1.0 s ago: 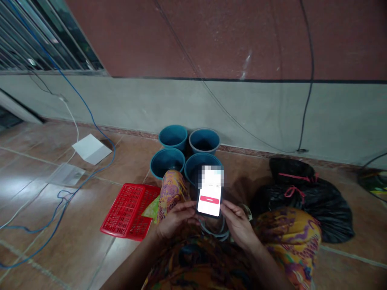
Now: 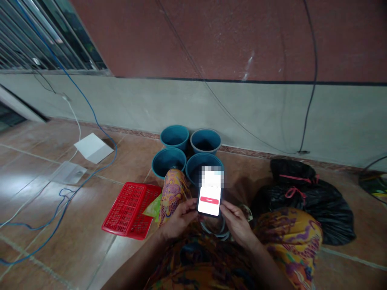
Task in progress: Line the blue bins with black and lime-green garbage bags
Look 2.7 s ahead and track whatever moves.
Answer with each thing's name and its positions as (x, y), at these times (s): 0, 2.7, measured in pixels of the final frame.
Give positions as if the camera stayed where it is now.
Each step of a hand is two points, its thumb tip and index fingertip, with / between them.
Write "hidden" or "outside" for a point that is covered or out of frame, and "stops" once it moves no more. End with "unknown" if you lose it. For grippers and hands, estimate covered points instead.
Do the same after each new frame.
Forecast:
smartphone: (210, 193) (140, 193)
left hand: (202, 214)/(206, 206) (213, 170)/(211, 166)

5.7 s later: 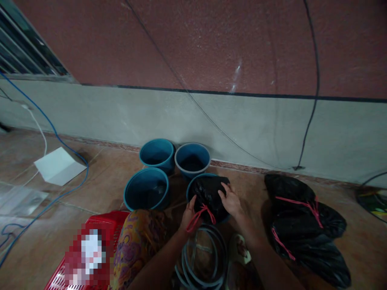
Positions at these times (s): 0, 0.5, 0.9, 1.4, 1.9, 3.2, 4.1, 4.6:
black garbage bag with red drawstring: (210, 194) (210, 195) (210, 194) (210, 194) (213, 202) (211, 195) (211, 199) (211, 200)
right hand: (221, 191)/(222, 183) (215, 190)/(210, 193) unknown

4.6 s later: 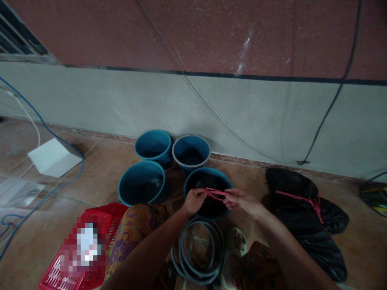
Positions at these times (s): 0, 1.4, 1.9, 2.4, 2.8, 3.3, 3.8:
left hand: (208, 192)/(210, 199) (206, 193)/(208, 198) (215, 200)/(217, 196) unknown
right hand: (224, 196)/(224, 193) (246, 180)/(247, 181) (211, 198)/(211, 199) (249, 185)/(252, 184) (218, 190)/(214, 186) (245, 194)/(245, 189) (224, 197)/(219, 192)

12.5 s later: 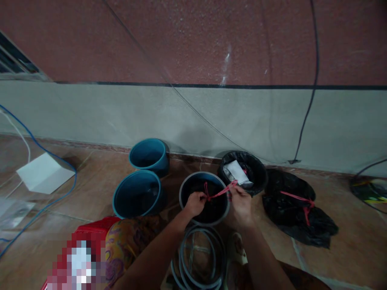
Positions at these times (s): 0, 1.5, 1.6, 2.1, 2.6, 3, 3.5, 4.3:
left hand: (206, 200)/(211, 200) (204, 196)/(209, 199) (206, 199)/(211, 200) (205, 194)/(209, 200) (207, 202)/(208, 202) (207, 200)/(209, 200) (205, 195)/(206, 198) (179, 181)/(182, 184)
right hand: (228, 185)/(227, 188) (210, 201)/(210, 200) (211, 199)/(211, 198) (214, 200)/(212, 200) (211, 200)/(208, 200) (211, 200)/(208, 199) (219, 196)/(219, 196) (253, 194)/(249, 193)

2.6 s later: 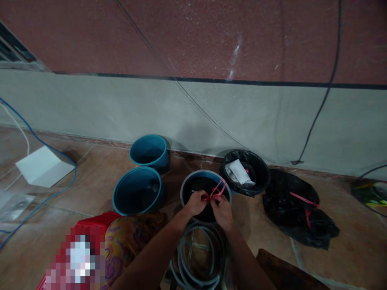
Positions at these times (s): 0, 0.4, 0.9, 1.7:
left hand: (208, 201)/(209, 201) (208, 199)/(210, 199) (206, 194)/(207, 197) (180, 179)/(184, 182)
right hand: (213, 199)/(209, 199) (212, 200)/(209, 198) (221, 196)/(221, 195) (257, 195)/(252, 194)

